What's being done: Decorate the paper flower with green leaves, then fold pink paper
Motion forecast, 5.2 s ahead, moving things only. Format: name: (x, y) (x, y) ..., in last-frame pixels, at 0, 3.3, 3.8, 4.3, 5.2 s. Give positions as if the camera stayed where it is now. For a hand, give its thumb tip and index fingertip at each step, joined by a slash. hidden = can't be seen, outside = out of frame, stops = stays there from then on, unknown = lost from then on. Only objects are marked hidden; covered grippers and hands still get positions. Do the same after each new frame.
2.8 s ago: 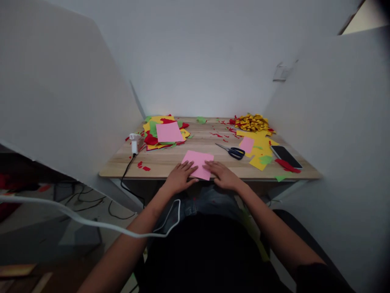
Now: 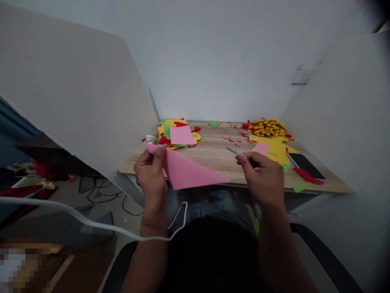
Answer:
pink square paper sheet: (186, 171) (208, 176) (207, 176) (210, 168) (208, 173)
right hand: (234, 158)/(233, 165) (213, 165)/(211, 167) (212, 164)/(210, 167) (217, 163)/(215, 167) (216, 165)/(214, 168)

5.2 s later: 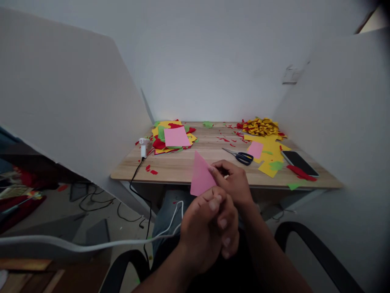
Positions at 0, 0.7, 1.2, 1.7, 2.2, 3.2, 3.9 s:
pink square paper sheet: (202, 177) (204, 169) (208, 174) (201, 173) (200, 172) (205, 160) (214, 164)
left hand: (218, 199)/(221, 211) (212, 190)/(209, 196) (199, 157)/(193, 156) (195, 152)/(194, 156) (189, 152)/(189, 154) (209, 164)/(202, 156) (201, 158)/(198, 158)
right hand: (211, 168)/(209, 172) (212, 166)/(211, 169) (206, 161)/(209, 165) (212, 169)/(214, 173) (222, 173)/(226, 180) (214, 164)/(210, 159) (227, 161)/(228, 156)

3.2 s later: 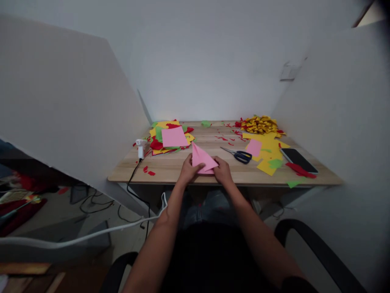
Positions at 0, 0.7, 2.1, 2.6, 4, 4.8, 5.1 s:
pink square paper sheet: (203, 160) (212, 163) (210, 176) (220, 169) (228, 176) (230, 178) (230, 179)
left hand: (206, 164)/(199, 156) (198, 158)/(196, 158) (210, 172)/(207, 169) (214, 167)/(205, 158) (215, 168)/(213, 172) (214, 169)/(215, 177) (215, 169)/(213, 178)
right hand: (212, 163)/(208, 158) (225, 160)/(226, 155) (216, 174)/(212, 164) (219, 165)/(219, 162) (221, 174)/(223, 176) (223, 178)/(226, 179) (223, 178)/(226, 180)

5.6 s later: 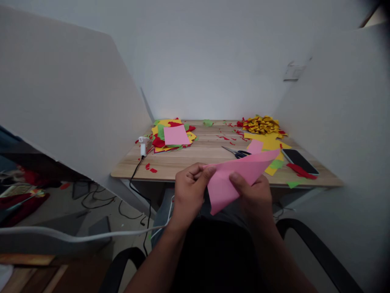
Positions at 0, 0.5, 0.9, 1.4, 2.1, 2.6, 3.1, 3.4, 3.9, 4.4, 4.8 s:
pink square paper sheet: (232, 176) (227, 182) (221, 191) (219, 192) (219, 195) (215, 195) (213, 199) (214, 200) (207, 172) (201, 156) (201, 161)
left hand: (217, 167)/(216, 175) (212, 169)/(206, 182) (221, 178)/(221, 179) (219, 174)/(218, 182) (215, 173)/(213, 182) (211, 176)/(211, 181) (220, 181)/(219, 176) (223, 174)/(222, 179) (209, 151)/(204, 154) (194, 142)/(192, 148) (198, 148)/(195, 156)
right hand: (229, 173)/(231, 179) (233, 168)/(236, 177) (222, 174)/(225, 181) (222, 171)/(226, 176) (247, 147)/(252, 158) (234, 160)/(236, 171) (227, 168)/(235, 179) (222, 163)/(225, 171) (207, 160)/(210, 170) (221, 161)/(222, 171) (211, 158)/(211, 159)

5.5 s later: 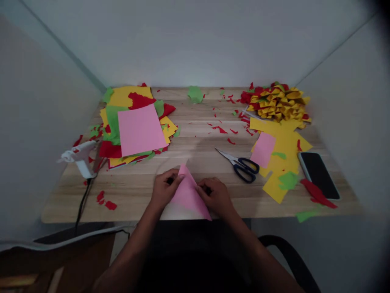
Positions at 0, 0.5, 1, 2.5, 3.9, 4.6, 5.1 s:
pink square paper sheet: (188, 194) (193, 179) (194, 186) (192, 187) (194, 181) (195, 187) (187, 190)
left hand: (182, 176)/(181, 179) (185, 178)/(181, 169) (186, 181)/(184, 169) (184, 177)/(183, 166) stops
right hand: (195, 187)/(197, 192) (202, 183)/(204, 186) (205, 179)/(206, 177) (205, 176)/(206, 182) (203, 178)/(206, 161) (215, 173)/(214, 165) (203, 186)/(202, 180)

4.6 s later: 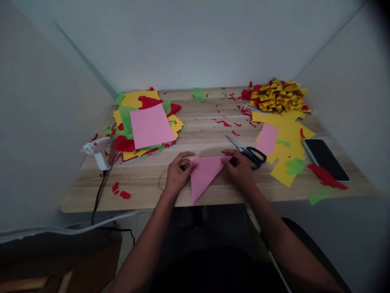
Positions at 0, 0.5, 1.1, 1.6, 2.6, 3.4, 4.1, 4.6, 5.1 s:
pink square paper sheet: (204, 173) (197, 176) (210, 186) (208, 174) (209, 175) (213, 181) stops
left hand: (197, 164)/(193, 155) (197, 162)/(191, 154) (196, 175)/(204, 176) (195, 184)/(198, 173) (194, 175)/(184, 162) (203, 167)/(192, 152) (202, 166)/(190, 152) (197, 164)/(188, 154) (193, 163)/(185, 164)
right hand: (223, 159)/(222, 153) (212, 172)/(211, 167) (224, 196)/(216, 191) (219, 176)/(219, 177) (216, 170)/(220, 175) (215, 166)/(217, 170) (214, 165)/(215, 172) (218, 164)/(219, 170) (218, 164)/(219, 170)

